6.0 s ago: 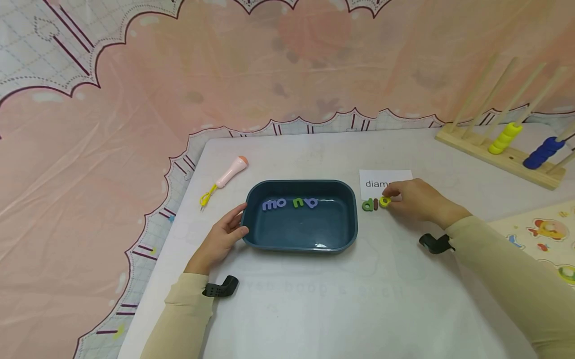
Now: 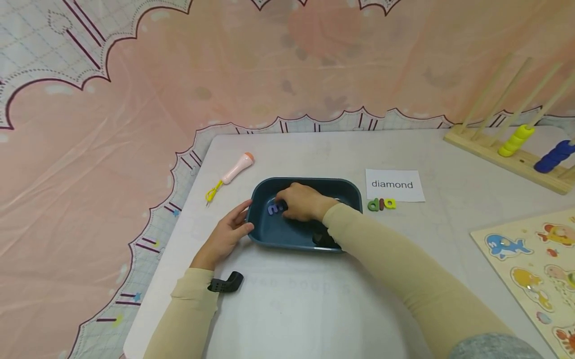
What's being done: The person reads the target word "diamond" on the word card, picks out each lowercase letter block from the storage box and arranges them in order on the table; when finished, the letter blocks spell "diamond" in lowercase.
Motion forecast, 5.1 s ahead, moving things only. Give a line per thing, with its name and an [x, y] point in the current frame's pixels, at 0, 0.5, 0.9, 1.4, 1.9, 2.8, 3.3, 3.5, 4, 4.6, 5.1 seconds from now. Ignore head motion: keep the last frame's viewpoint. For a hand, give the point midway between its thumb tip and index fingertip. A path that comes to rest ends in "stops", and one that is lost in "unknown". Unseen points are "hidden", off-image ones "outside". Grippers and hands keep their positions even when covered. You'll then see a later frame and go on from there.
purple letter m block: [275, 208] [273, 212] [273, 212] [271, 210] [279, 201] [330, 189] [368, 191] [380, 190] [403, 192] [405, 199] [405, 202]
right hand: [273, 209] [271, 210] [270, 212] [269, 208] [277, 200] [331, 188] [369, 191] [381, 191] [402, 194] [404, 199] [403, 204]

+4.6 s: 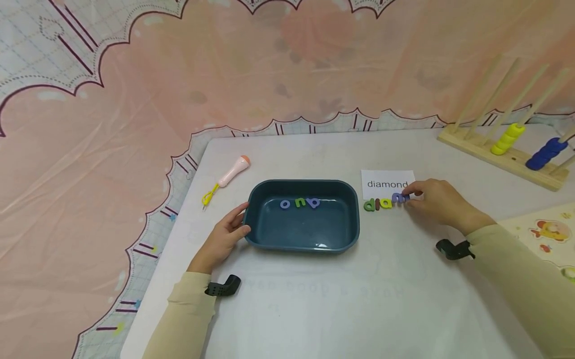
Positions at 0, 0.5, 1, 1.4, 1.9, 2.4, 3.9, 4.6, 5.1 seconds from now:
right hand: [399, 199] [398, 203] [397, 203] [397, 201] [395, 188] [367, 184] [283, 191] [279, 205] [279, 210]

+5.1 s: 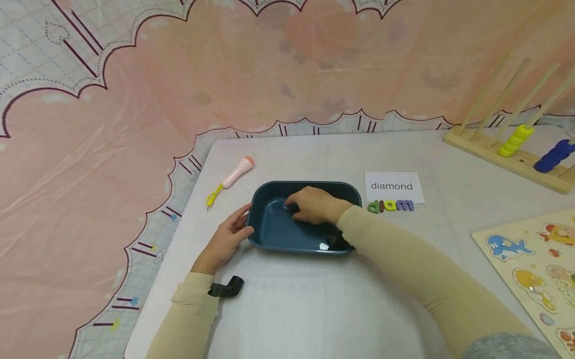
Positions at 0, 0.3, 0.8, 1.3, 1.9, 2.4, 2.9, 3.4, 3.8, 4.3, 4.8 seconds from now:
purple letter o block: [287, 207] [289, 208] [289, 210] [291, 216] [289, 213] [297, 205] [322, 195] [364, 189] [392, 194] [418, 199] [419, 202]
right hand: [283, 211] [282, 214] [281, 214] [282, 218] [280, 214] [290, 209] [315, 197] [356, 191] [384, 194] [409, 198] [410, 203]

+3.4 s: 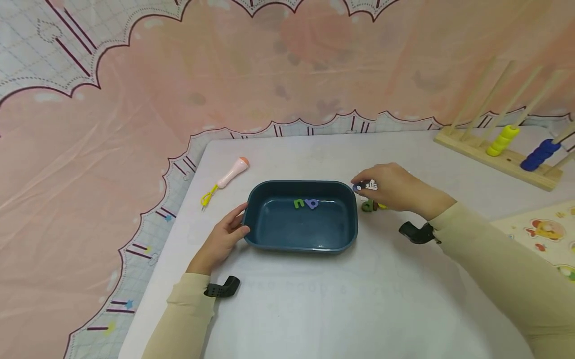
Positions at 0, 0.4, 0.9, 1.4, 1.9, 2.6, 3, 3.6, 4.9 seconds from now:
purple letter o block: [358, 187] [385, 192] [411, 198] [411, 201] [410, 202] [408, 201] [405, 201] [403, 202] hidden
right hand: [350, 190] [378, 192] [402, 197] [403, 201] [403, 202] [401, 199] [399, 200] [395, 201] [352, 180]

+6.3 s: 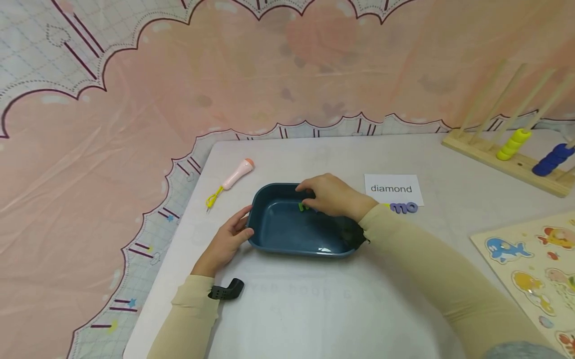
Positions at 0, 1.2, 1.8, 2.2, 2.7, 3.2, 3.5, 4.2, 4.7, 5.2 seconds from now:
green letter n block: [303, 206] [304, 208] [303, 214] [303, 214] [304, 214] [300, 204] [309, 199] [364, 189] [402, 195] [418, 201]
right hand: [294, 197] [292, 210] [294, 214] [294, 215] [293, 214] [290, 204] [300, 199] [356, 191] [392, 195] [409, 201]

